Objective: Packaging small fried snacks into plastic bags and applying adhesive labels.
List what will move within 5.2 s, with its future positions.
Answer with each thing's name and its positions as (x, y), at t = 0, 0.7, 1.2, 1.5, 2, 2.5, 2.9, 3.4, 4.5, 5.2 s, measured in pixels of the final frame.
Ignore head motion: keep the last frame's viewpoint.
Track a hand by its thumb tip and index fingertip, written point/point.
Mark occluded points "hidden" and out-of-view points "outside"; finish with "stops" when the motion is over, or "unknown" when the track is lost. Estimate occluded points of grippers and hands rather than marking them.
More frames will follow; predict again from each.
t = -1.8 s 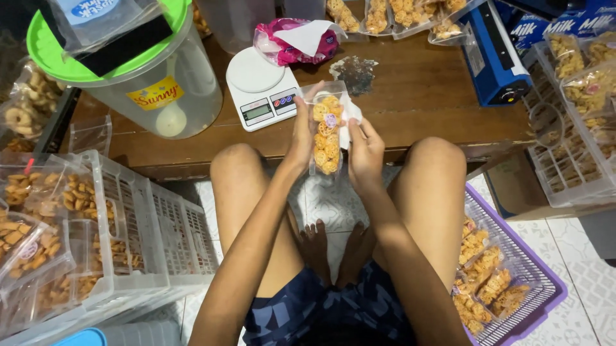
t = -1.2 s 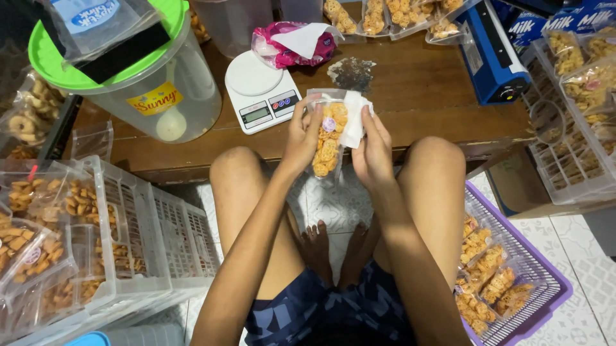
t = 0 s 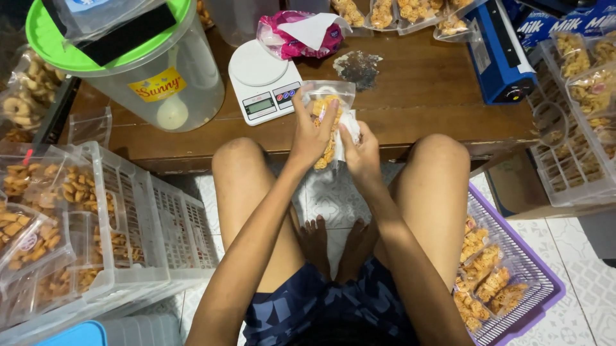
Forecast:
clear plastic bag of fried snacks: (326, 125) (308, 115) (303, 104) (292, 107) (294, 105) (291, 104) (292, 103) (291, 102) (303, 109) (316, 114)
white tissue: (347, 131) (333, 146) (321, 144) (358, 140) (326, 119) (329, 127) (335, 137) (307, 140) (340, 135) (343, 116)
left hand: (335, 103)/(310, 84) (312, 88)/(287, 80) (319, 84)/(282, 69) (256, 84)/(285, 82) (263, 85)/(292, 88) (268, 83)/(274, 87) (266, 84)/(271, 93) (269, 84)/(284, 84) (271, 91)/(297, 71) (291, 93)/(311, 73)
right hand: (338, 126)/(339, 125) (319, 141)/(322, 139) (319, 143)/(318, 141) (360, 126)/(361, 121) (328, 125)/(322, 116) (326, 129)/(322, 130) (339, 129)/(337, 124) (306, 136)/(301, 131) (329, 143)/(327, 123) (333, 131)/(330, 109)

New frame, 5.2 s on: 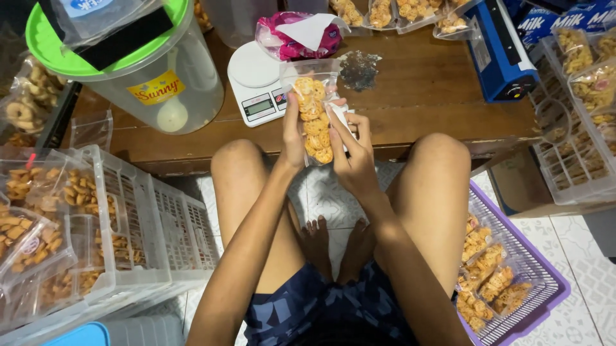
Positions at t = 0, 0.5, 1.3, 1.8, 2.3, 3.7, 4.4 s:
clear plastic bag of fried snacks: (314, 115) (322, 115) (331, 125) (327, 128) (305, 107) (309, 119) (320, 132)
white tissue: (340, 116) (342, 113) (347, 100) (335, 101) hidden (340, 142) (372, 127)
left hand: (287, 94)/(308, 74) (309, 96)/(318, 75) (322, 106)/(333, 86) (325, 107)/(334, 84) (302, 91)/(306, 77) (276, 91)/(307, 77) (297, 92)/(331, 93)
right hand: (330, 132)/(327, 110) (336, 127)/(331, 102) (346, 113)/(345, 91) (330, 113)/(331, 90) (306, 139)/(301, 123) (345, 141)/(340, 137) (375, 125)/(377, 124)

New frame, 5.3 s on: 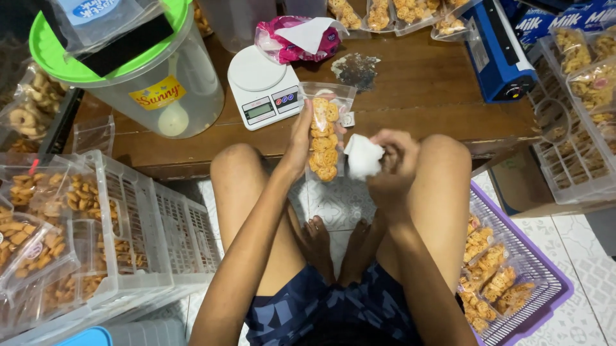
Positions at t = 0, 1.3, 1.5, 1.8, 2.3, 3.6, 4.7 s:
clear plastic bag of fried snacks: (324, 133) (344, 125) (345, 129) (347, 129) (348, 129) (364, 109) (371, 97)
white tissue: (363, 156) (363, 144) (349, 166) (351, 166) (350, 166) (355, 152) (365, 139)
left hand: (306, 98)/(332, 99) (331, 127)/(331, 118) (332, 121)/(327, 117) (338, 126)/(334, 117) (334, 125)/(334, 117) (327, 125)/(321, 88) (351, 130)/(340, 128)
right hand: (365, 146)/(377, 139) (356, 143)/(354, 122) (337, 159)/(340, 155) (340, 158)/(343, 155) (339, 157)/(342, 155) (344, 145)/(348, 142) (352, 142)/(362, 136)

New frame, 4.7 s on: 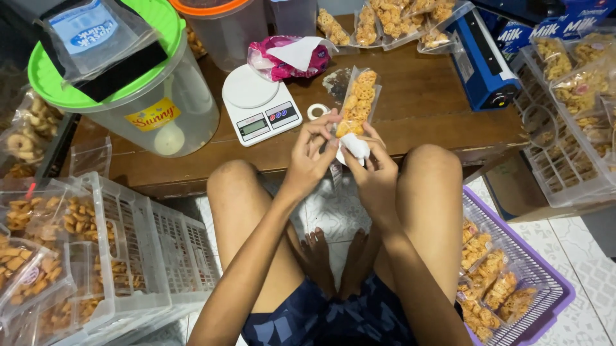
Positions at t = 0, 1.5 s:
clear plastic bag of fried snacks: (356, 108) (305, 154)
right hand: (340, 151)/(349, 146) (349, 159)/(346, 159)

